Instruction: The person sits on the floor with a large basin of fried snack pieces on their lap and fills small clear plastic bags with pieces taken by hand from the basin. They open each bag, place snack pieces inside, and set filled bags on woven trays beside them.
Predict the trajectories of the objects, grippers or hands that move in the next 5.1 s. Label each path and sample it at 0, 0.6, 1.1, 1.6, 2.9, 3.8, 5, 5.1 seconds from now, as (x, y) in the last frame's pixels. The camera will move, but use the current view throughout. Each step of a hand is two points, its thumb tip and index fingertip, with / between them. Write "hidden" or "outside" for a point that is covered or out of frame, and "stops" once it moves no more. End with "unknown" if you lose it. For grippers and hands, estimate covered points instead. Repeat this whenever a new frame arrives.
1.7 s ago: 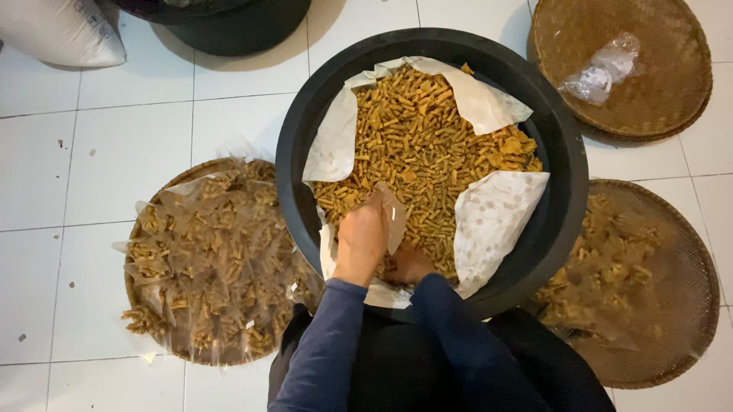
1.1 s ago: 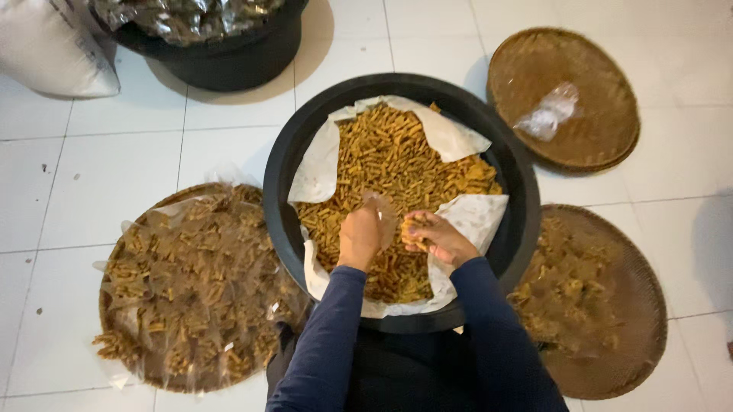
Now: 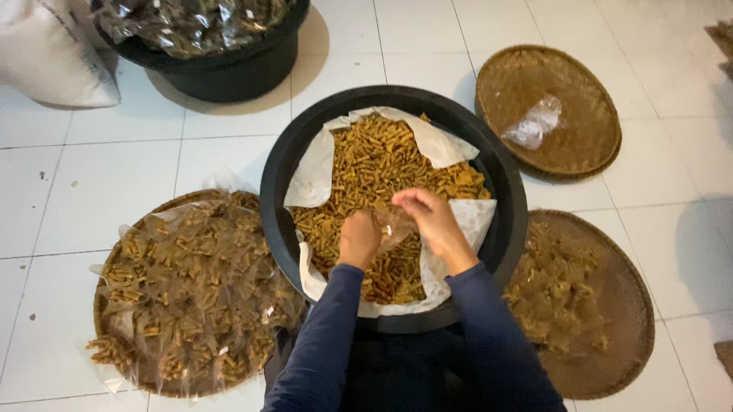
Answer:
small clear plastic bag: (392, 229) (370, 230) (366, 235) (363, 229) (391, 229) (369, 214) (386, 223) (390, 236)
left hand: (376, 215)/(374, 216) (347, 214)/(346, 207) (344, 221)/(349, 215) (345, 229)/(353, 208) (385, 225)/(386, 200) (363, 218)/(356, 193) (381, 224)/(380, 203) (384, 227)/(384, 203)
right hand: (405, 201)/(396, 200) (382, 258)/(381, 255) (349, 267)/(372, 257) (350, 268)/(372, 257) (390, 206)/(394, 193) (406, 204)/(408, 201) (396, 205)/(397, 196) (394, 213)/(389, 202)

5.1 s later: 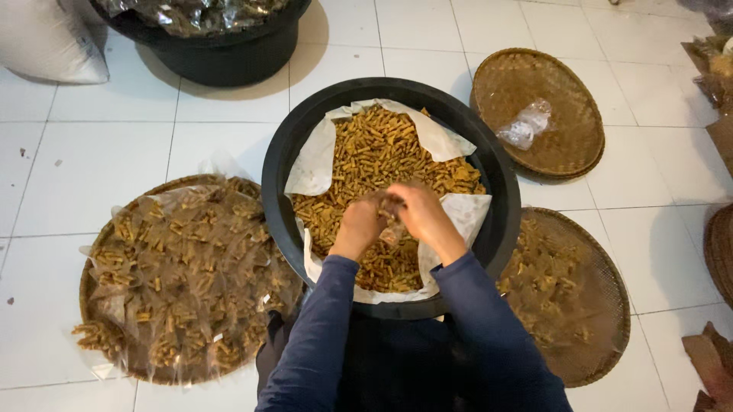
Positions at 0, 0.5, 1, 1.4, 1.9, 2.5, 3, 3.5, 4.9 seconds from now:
small clear plastic bag: (391, 225) (408, 224) (598, 332) (613, 375) (524, 337) hidden hidden hidden hidden
left hand: (384, 217)/(385, 194) (400, 214)/(402, 189) (377, 209)/(379, 190) (375, 217)/(375, 196) (374, 225)/(375, 206) (359, 216)/(361, 199) (364, 218)/(364, 200) (363, 223)/(364, 203) (378, 213)/(398, 228)
right hand: (397, 203)/(392, 192) (419, 231)/(419, 224) (666, 345)/(666, 340) (637, 373)/(637, 376) (500, 359)/(504, 352) (430, 316)/(447, 318) (444, 341)/(453, 345) (452, 364)/(459, 369) (448, 203)/(449, 200)

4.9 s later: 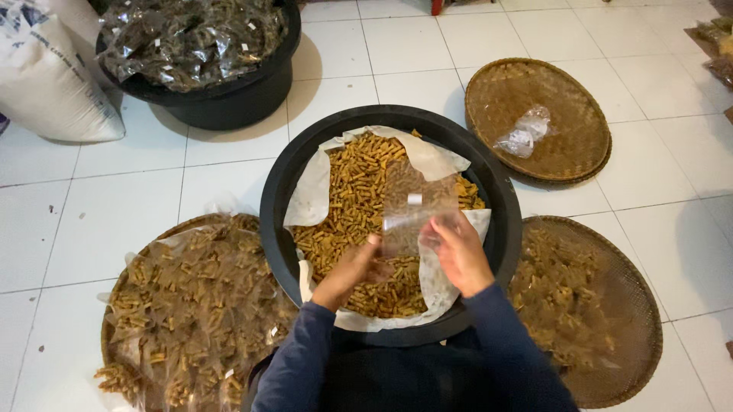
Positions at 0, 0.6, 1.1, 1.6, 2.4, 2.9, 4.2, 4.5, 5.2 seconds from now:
small clear plastic bag: (417, 212) (370, 228) (371, 239) (360, 241) (394, 232) (358, 231) (354, 234) (359, 236) (379, 234)
left hand: (371, 238)/(393, 251) (355, 231)/(359, 237) (380, 253)/(370, 253) (377, 258)/(377, 247) (373, 245)/(374, 232) (350, 234)/(355, 212) (347, 232)/(347, 218) (349, 229)/(349, 216) (373, 224)/(369, 219)
right hand: (439, 222)/(440, 219) (401, 230)/(405, 227) (386, 247)/(388, 235) (400, 241)/(388, 233) (397, 263)/(397, 264) (391, 210)/(391, 210) (352, 277)/(366, 254) (349, 273)/(352, 262) (381, 202)/(388, 193)

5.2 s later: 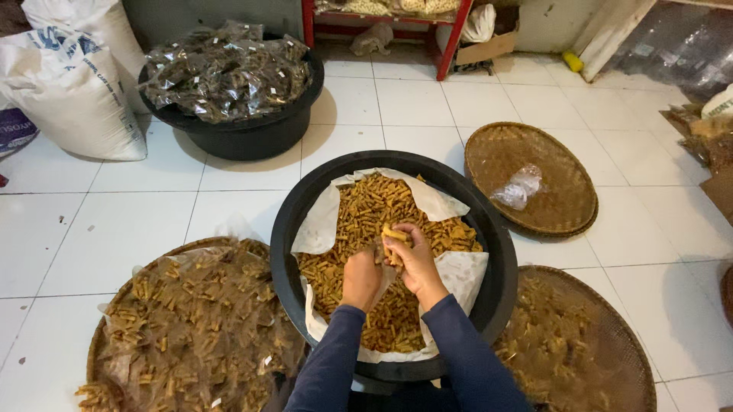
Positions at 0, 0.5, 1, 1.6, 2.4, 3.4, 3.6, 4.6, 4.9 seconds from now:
small clear plastic bag: (384, 269) (378, 269) (367, 261) (357, 270) (345, 266) (364, 271) (364, 274) (349, 256) (343, 256)
handful of fried snack pieces: hidden hidden hidden hidden hidden (407, 245) (392, 244) hidden hidden
left hand: (379, 259)/(375, 254) (367, 253)/(365, 254) (349, 254)/(349, 243) (339, 257)/(339, 251) (326, 259)/(332, 251) (348, 270)/(354, 253) (353, 266)/(359, 249) (335, 254)/(328, 240) (330, 257)/(324, 241)
right hand: (389, 238)/(396, 230) (395, 231)/(386, 233) (372, 281)/(376, 277) (344, 288)/(346, 276) (320, 305)/(324, 289) (428, 230)/(408, 225) (412, 228)/(393, 225) (363, 305)/(362, 294) (347, 309)/(342, 287)

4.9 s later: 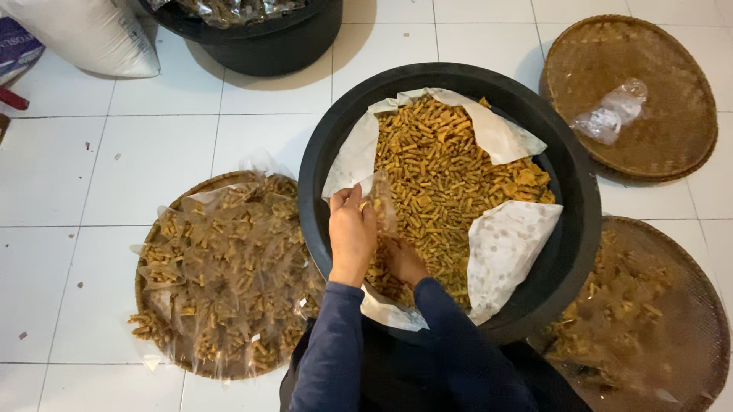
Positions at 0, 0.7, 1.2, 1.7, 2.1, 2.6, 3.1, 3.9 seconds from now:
small clear plastic bag: (381, 206) (380, 208) (413, 215) (424, 233) (431, 241) (726, 408) outside (606, 357)
left hand: (366, 207)/(358, 186) (367, 208)/(363, 185) (400, 213)/(403, 192) (413, 219)/(416, 199) (422, 222)/(425, 203) (404, 218)/(408, 202) (396, 229)/(398, 213) (385, 238)/(387, 219)
right hand: (384, 254)/(379, 230) (374, 255)/(371, 244) (436, 203)/(436, 198) (433, 200)/(432, 199) (438, 245)/(441, 244) outside outside (575, 368)/(609, 365)

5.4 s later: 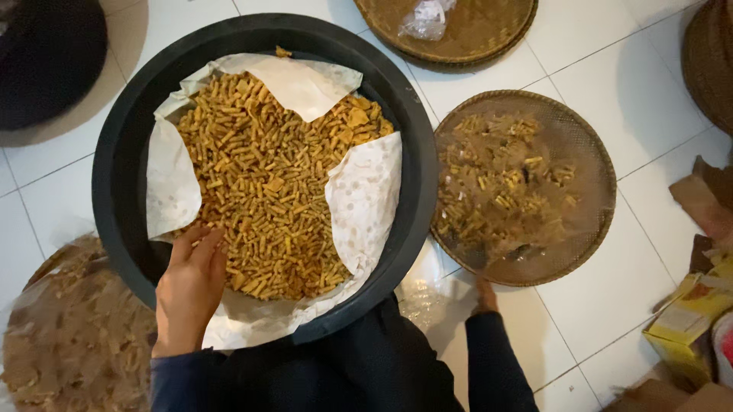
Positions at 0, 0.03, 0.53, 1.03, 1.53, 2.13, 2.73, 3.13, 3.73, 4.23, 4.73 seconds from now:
pack of clear plastic bags: (433, 298) (433, 298) (423, 286) (457, 296) (524, 307) (297, 307) (279, 350) (239, 366) (242, 386) (233, 357) (294, 392)
thin bunch of clear plastic bags: hidden hidden hidden hidden hidden hidden hidden hidden hidden (410, 322) (455, 274)
left hand: (220, 249)/(218, 230) (221, 249)/(219, 230) (213, 251)/(210, 232) (222, 254)/(221, 236) (320, 285)/(319, 251) (283, 267)/(264, 235) (305, 290)/(283, 260) (288, 315)/(262, 277) (234, 307)/(252, 270) (222, 302)/(245, 272) (282, 305)/(252, 279)
right hand: (466, 263)/(479, 264) (456, 261)/(474, 262) (410, 273)/(429, 269) (468, 299)/(471, 277) (515, 293)/(525, 245) (516, 234)/(499, 216) (442, 292)/(431, 279) (406, 296)/(396, 277) (381, 310)/(382, 301) (463, 332)/(459, 325) (511, 320)/(517, 315)

